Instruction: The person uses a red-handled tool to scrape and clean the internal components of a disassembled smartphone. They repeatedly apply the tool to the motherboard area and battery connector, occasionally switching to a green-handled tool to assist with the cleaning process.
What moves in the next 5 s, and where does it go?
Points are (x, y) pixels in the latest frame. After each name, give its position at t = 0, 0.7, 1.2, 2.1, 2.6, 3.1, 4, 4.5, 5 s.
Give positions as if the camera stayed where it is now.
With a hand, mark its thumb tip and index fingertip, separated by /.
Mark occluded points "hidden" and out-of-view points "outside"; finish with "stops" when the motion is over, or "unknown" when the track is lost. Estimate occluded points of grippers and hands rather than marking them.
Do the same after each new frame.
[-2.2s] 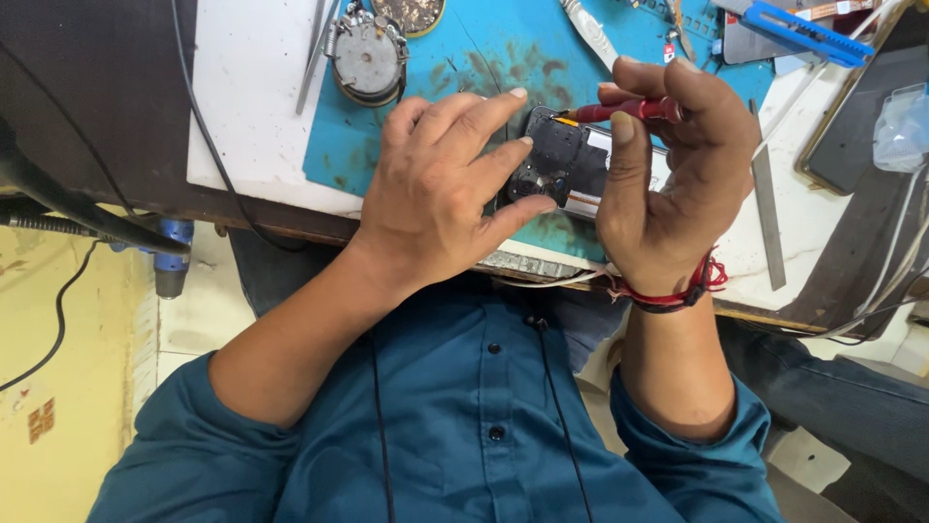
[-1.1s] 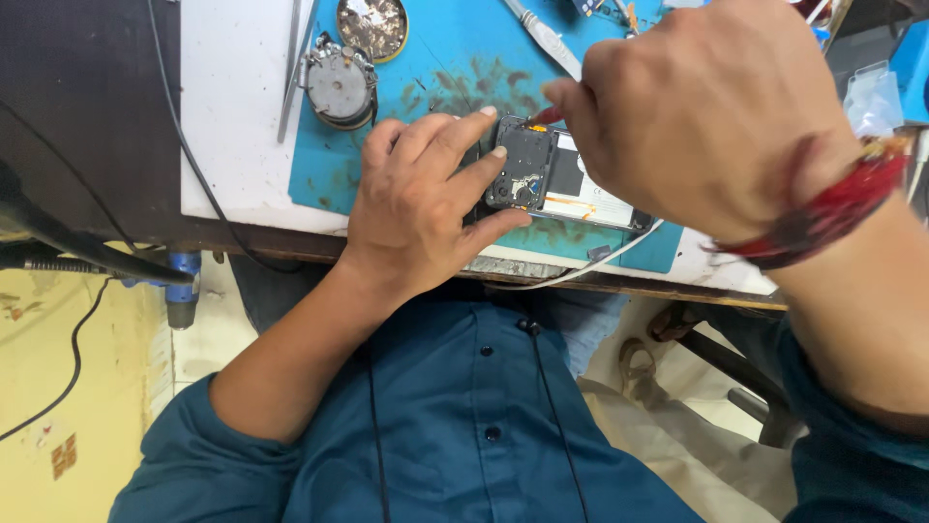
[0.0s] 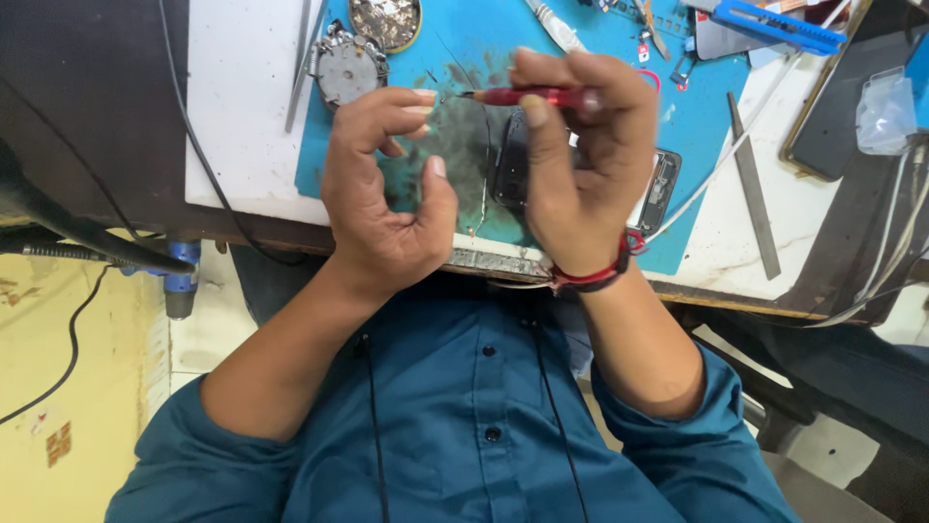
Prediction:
red precision screwdriver: (528, 97) (582, 126) (581, 160) (780, 192) (757, 191) (755, 198) (744, 191) (726, 194) (794, 89)
opened smartphone with exposed battery: (586, 171) (586, 171) (586, 171) (586, 171) (586, 171) (586, 171) (586, 171) (586, 171) (567, 171)
left hand: (430, 162)/(413, 127) (480, 167)/(469, 124) (486, 172)/(484, 155) (535, 223)/(532, 94) (531, 220)/(531, 94) (534, 219)/(537, 94) (537, 219)/(550, 96) (538, 222)/(551, 100) (520, 215)/(541, 105)
right hand: (537, 107)/(582, 72) (611, 121)/(648, 86) (585, 167)/(643, 132) (788, 194)/(868, 173) (760, 193)/(827, 170) (746, 196)/(788, 205) (740, 198)/(776, 193) (736, 197)/(787, 206) (780, 79)/(869, 63)

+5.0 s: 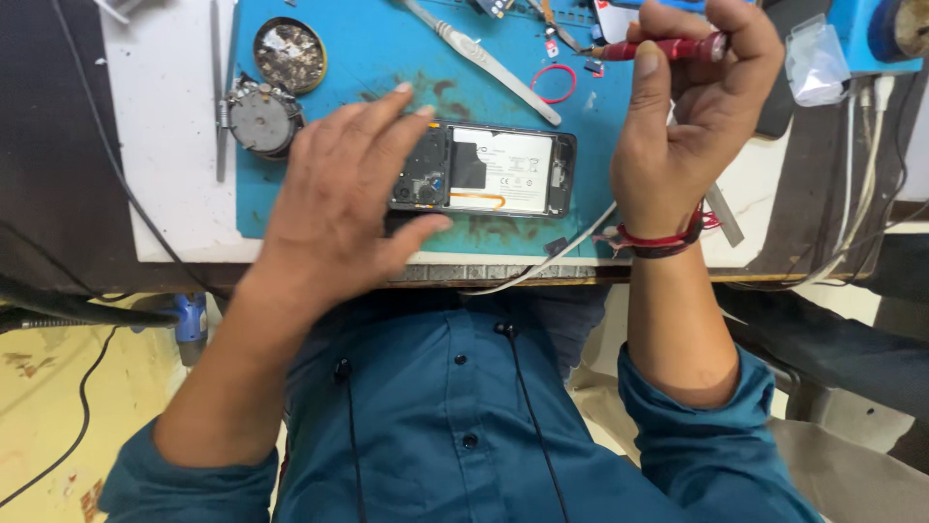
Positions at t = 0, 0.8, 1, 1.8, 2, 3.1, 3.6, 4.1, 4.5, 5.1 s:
red precision screwdriver: (656, 49) (601, 139) (590, 149) (599, 166) (592, 173) (613, 201) (606, 202) (601, 206) (609, 208) (602, 201)
opened smartphone with exposed battery: (483, 170) (453, 161) stops
left hand: (437, 221)/(420, 115) (497, 189)/(485, 158) (493, 186)/(485, 168) (497, 192)/(489, 174) (495, 194)/(488, 179) (515, 221)/(507, 177) (515, 220)/(506, 179) (516, 223)/(510, 180) stops
right hand: (644, 43)/(711, 11) (622, 133)/(677, 91) (609, 138)/(659, 106) (603, 160)/(668, 127) (587, 172)/(654, 140) (615, 205)/(659, 172) (584, 202)/(624, 191) (598, 216)/(643, 225) (606, 219)/(654, 228) (623, 198)/(665, 215)

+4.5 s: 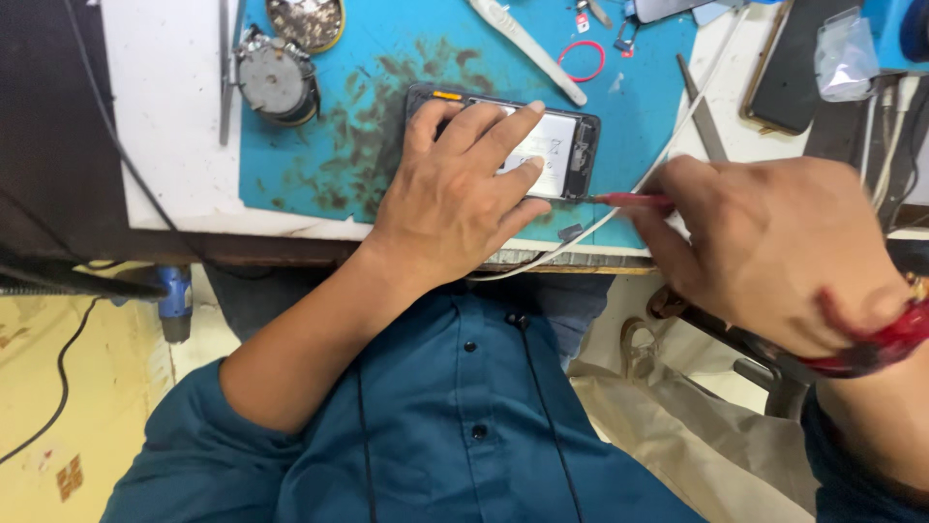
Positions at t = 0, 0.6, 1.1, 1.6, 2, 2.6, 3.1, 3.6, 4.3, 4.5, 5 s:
red precision screwdriver: (639, 200) (630, 193) (654, 24) (652, 118) (609, 164) (637, 161) (664, 157) (616, 173) (668, 136) (666, 129) (658, 124)
left hand: (540, 212)/(534, 166) (543, 210)/(536, 166) (545, 209)/(533, 165) (527, 163)/(508, 112) (520, 164)/(519, 145) (522, 168)/(526, 152) (483, 97)/(487, 72) (519, 178)/(514, 152) (533, 201)/(517, 149) (532, 204)/(514, 155) (534, 206)/(516, 158)
right hand: (636, 212)/(685, 224) (653, 191)/(696, 210) (643, 34)/outside (654, 130)/(714, 98) (621, 178)/(667, 154) (646, 177)/(701, 150) (681, 169)/(745, 147) (631, 182)/(693, 157) (675, 141)/(741, 104) (670, 134)/(734, 95) (657, 124)/(707, 86)

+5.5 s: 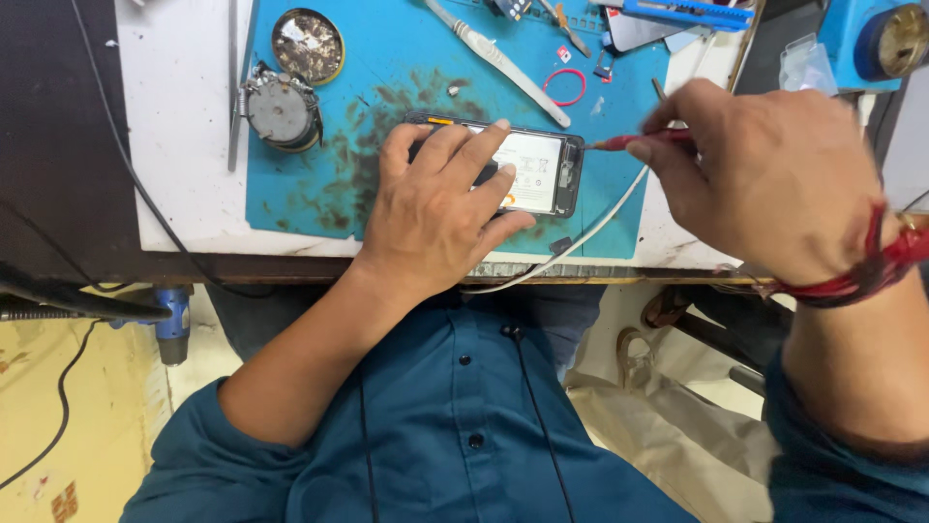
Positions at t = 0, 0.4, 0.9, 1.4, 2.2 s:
red precision screwdriver: (642, 141) (626, 141) (635, 139) (631, 136) (617, 87)
left hand: (527, 218)/(506, 174) (529, 218)/(509, 175) (528, 219)/(510, 176) (531, 221)/(513, 175) (530, 244)/(509, 228)
right hand: (634, 137)/(677, 139) (627, 140)/(685, 138) (627, 148)/(662, 133) (644, 122)/(689, 137) (624, 87)/(677, 51)

